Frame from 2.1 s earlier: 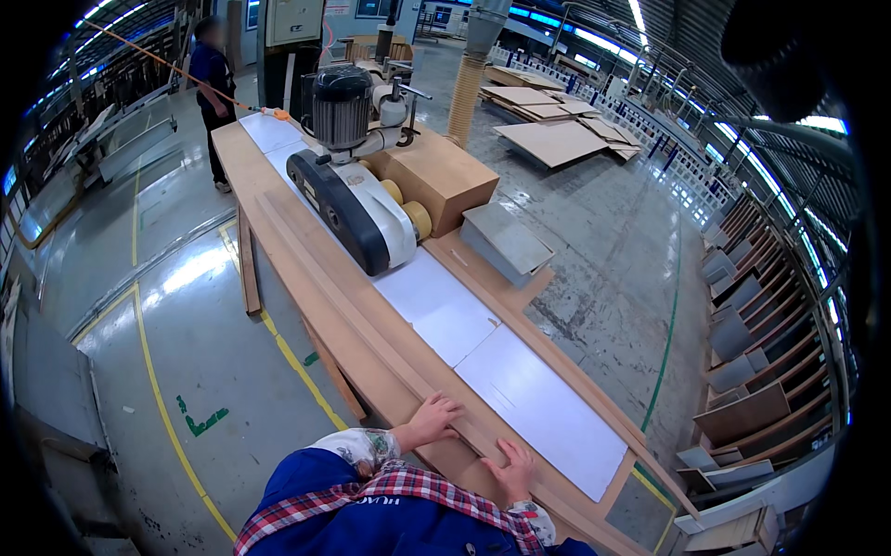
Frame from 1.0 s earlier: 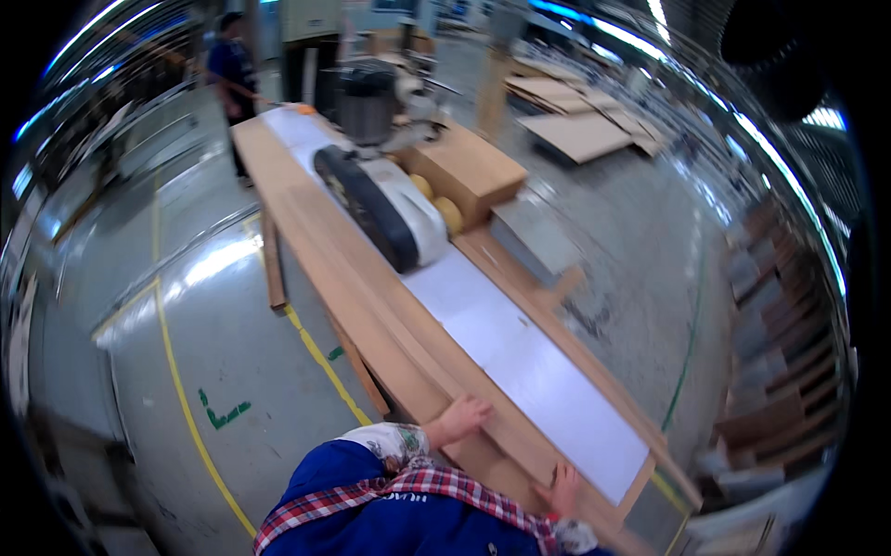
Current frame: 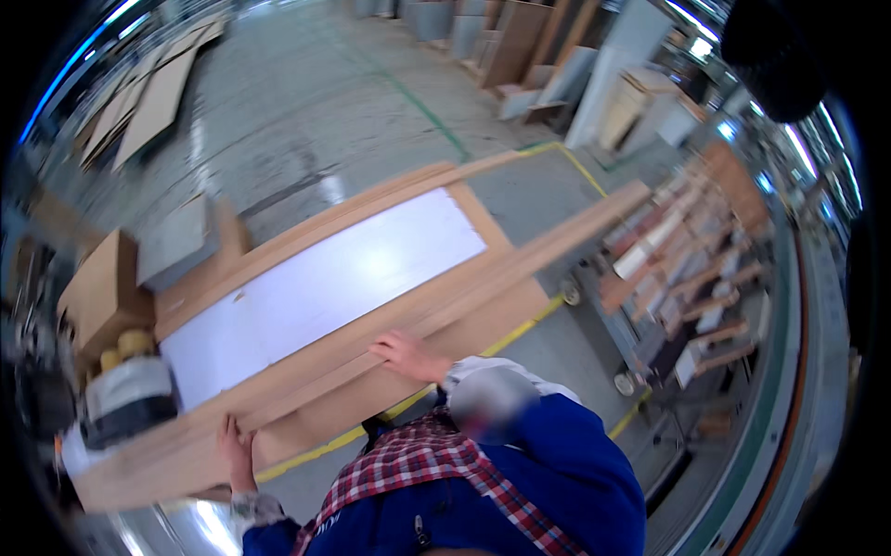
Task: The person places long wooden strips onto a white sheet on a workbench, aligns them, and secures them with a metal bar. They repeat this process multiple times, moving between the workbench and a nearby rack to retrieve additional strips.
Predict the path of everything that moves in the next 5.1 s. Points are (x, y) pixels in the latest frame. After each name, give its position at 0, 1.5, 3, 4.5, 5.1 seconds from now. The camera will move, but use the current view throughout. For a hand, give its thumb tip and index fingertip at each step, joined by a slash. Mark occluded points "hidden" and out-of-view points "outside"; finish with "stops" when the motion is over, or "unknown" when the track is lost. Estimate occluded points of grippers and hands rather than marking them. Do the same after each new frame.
long thin wooden strip: (341, 361) (362, 312) (390, 246) (415, 231) (412, 231)
left hand: (253, 436)/(233, 416) (358, 334)/(339, 322) (341, 284)/(318, 273) (389, 257)/(369, 244) (413, 245)/(385, 228)
right hand: (385, 367)/(375, 349) (441, 244)/(464, 226) (540, 193)/(535, 196) (549, 187)/(548, 188) (557, 179)/(554, 181)

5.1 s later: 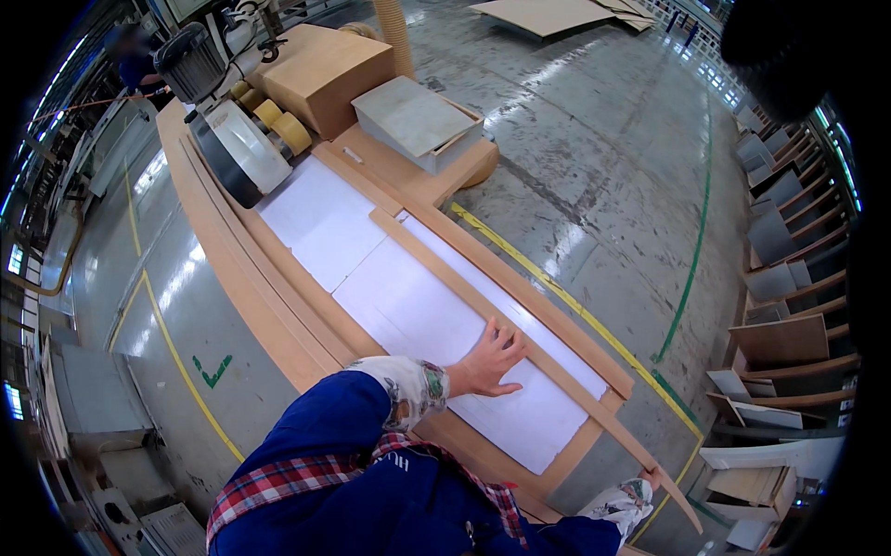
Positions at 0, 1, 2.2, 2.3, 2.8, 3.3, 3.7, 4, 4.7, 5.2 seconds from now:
long thin wooden strip: (543, 361) (509, 307) (451, 252) (447, 249) (453, 243) (424, 204) (360, 187) stops
long thin wooden strip: (345, 171) (345, 171) (345, 171) (345, 171) (345, 171) (345, 171) (345, 171) (345, 171) (345, 171) (206, 90)
left hand: (518, 386)/(525, 348) (483, 322)/(489, 292) (402, 249)/(410, 227) (396, 245)/(404, 224) (377, 257)/(372, 233) (258, 374)/(255, 356) (193, 336)/(193, 327) (167, 289)/(166, 282) (143, 302)/(145, 306) (129, 247)/(132, 251)
right hand: (656, 465)/(653, 462) (661, 440)/(659, 434) (618, 394)/(614, 389) (614, 390)/(610, 386) (592, 356)/(587, 353) (534, 295)/(530, 306) (278, 238)/(284, 248) (185, 185)/(190, 190) (239, 109)/(252, 96) (235, 111)/(242, 105)

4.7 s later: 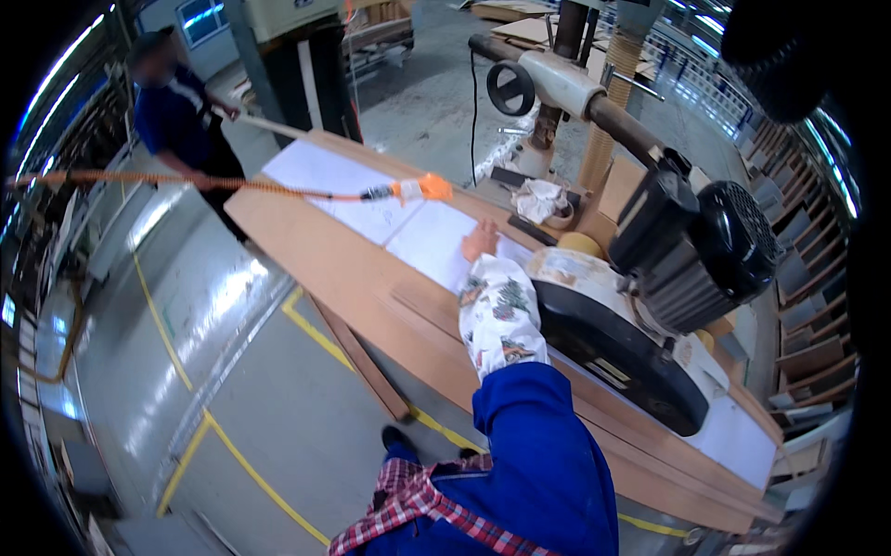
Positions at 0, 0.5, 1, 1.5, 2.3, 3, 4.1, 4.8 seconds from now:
long thin wooden strip: (592, 406) (592, 406) (592, 406) (592, 406) (592, 406) (592, 406) (592, 406) (685, 466)
long thin wooden strip: (348, 160) (376, 185) (313, 220) (282, 267) (279, 284) hidden hidden hidden
left hand: (353, 531)/(349, 530) (268, 448)/(270, 449) (357, 321)/(382, 326) (299, 324)/(329, 327) (308, 353)/(333, 356) (327, 332)/(347, 324) (660, 450)/(656, 444) (697, 470)/(696, 467)
right hand: (464, 237)/(485, 220) (461, 240)/(468, 231) (362, 273)/(373, 264) (346, 364)/(334, 325) (383, 433)/(377, 393) (492, 506)/(509, 488) outside/(677, 551) (727, 506)/(719, 502)

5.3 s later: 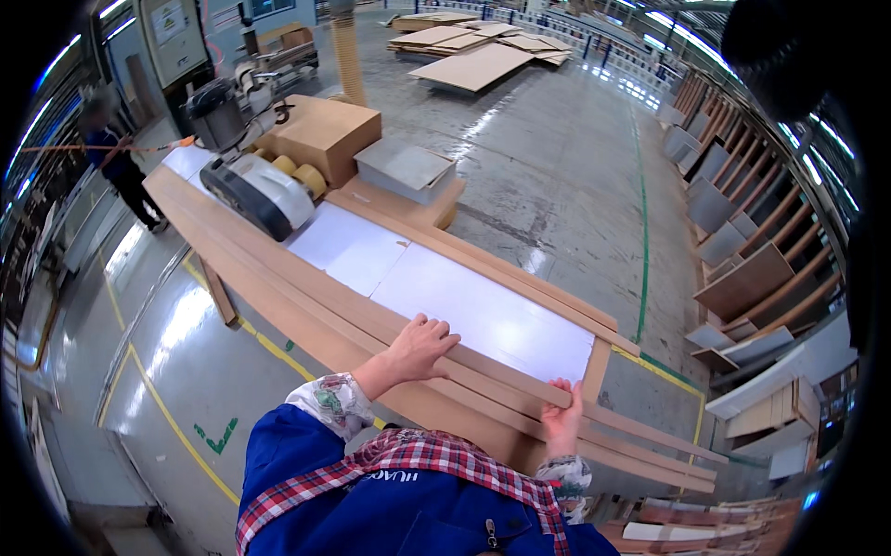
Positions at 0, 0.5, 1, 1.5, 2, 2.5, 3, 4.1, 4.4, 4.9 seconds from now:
long thin wooden strip: (473, 361) (417, 328) (430, 327) (438, 329) (440, 331) (476, 330) (496, 331) (504, 335) (504, 336) (519, 336)
left hand: (443, 378)/(453, 342) (384, 330)/(370, 299) (427, 336)/(417, 309) (410, 320)/(393, 294) (410, 331)/(400, 311) (450, 333)/(447, 314) (454, 325)/(453, 305) (452, 320)/(440, 293) (451, 315)/(439, 294) (482, 329)/(470, 305)
right hand: (580, 382)/(568, 383) (601, 380)/(595, 380) (605, 383)/(596, 380) (613, 393)/(605, 403) (619, 388)/(602, 400) (619, 391)/(608, 396) (620, 395)/(607, 404) (618, 397)/(617, 403) (625, 404)/(618, 401) (651, 411)/(646, 408)

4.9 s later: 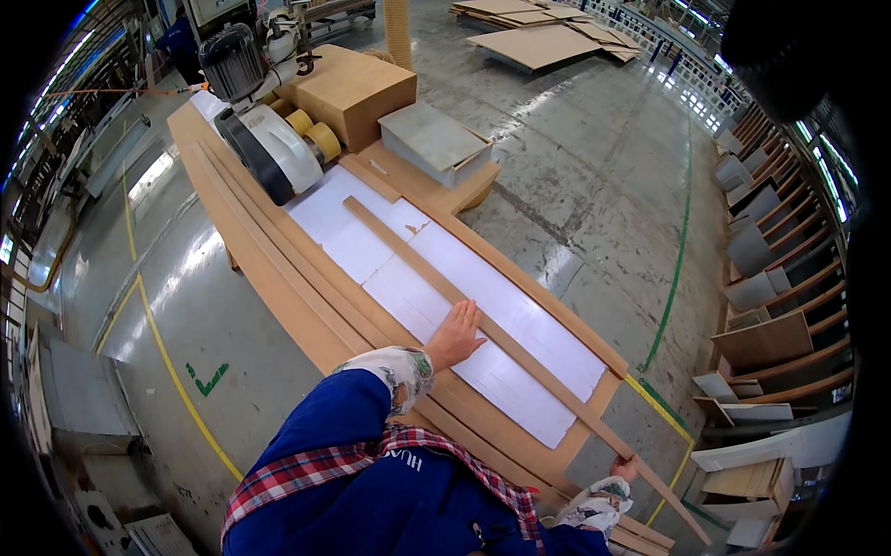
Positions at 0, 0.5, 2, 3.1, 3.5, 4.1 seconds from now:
long thin wooden strip: (522, 357) (535, 341) (477, 257) (453, 250) stops
long thin wooden strip: (439, 403) (439, 403) (439, 403) (439, 403) (423, 367) (455, 360)
left hand: (484, 341)/(476, 311) (505, 337)/(499, 304) (441, 243)/(428, 218) (445, 297)/(437, 279) (415, 363)/(412, 338) (398, 334)/(406, 310)
right hand: (637, 456)/(633, 451) (648, 450)/(643, 447) (619, 381)/(614, 378) (453, 406)/(465, 388) (446, 420)/(454, 398) (535, 425)/(539, 406)

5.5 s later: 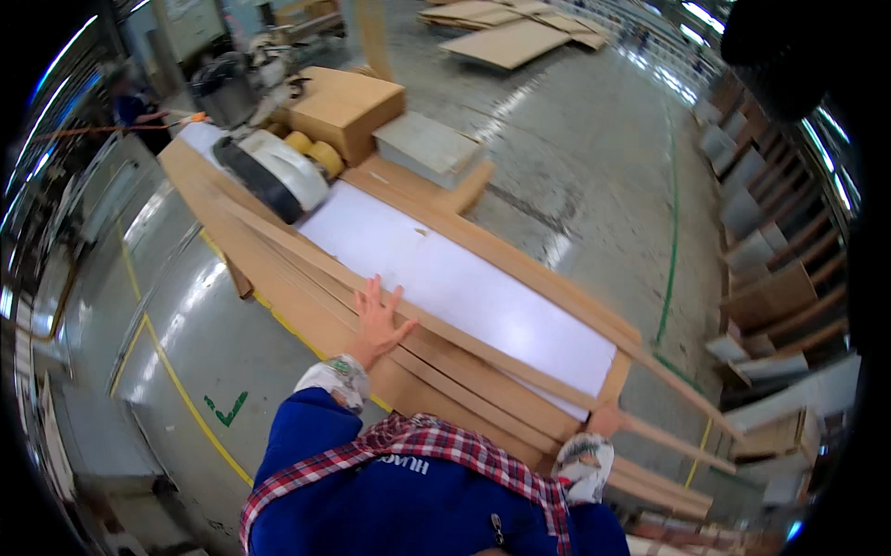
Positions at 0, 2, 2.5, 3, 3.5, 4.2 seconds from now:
right hand: (602, 407)/(610, 404) (618, 399)/(635, 429) (617, 398)/(633, 429) (617, 401)/(634, 428) (616, 400)/(634, 430) (616, 396)/(630, 422)

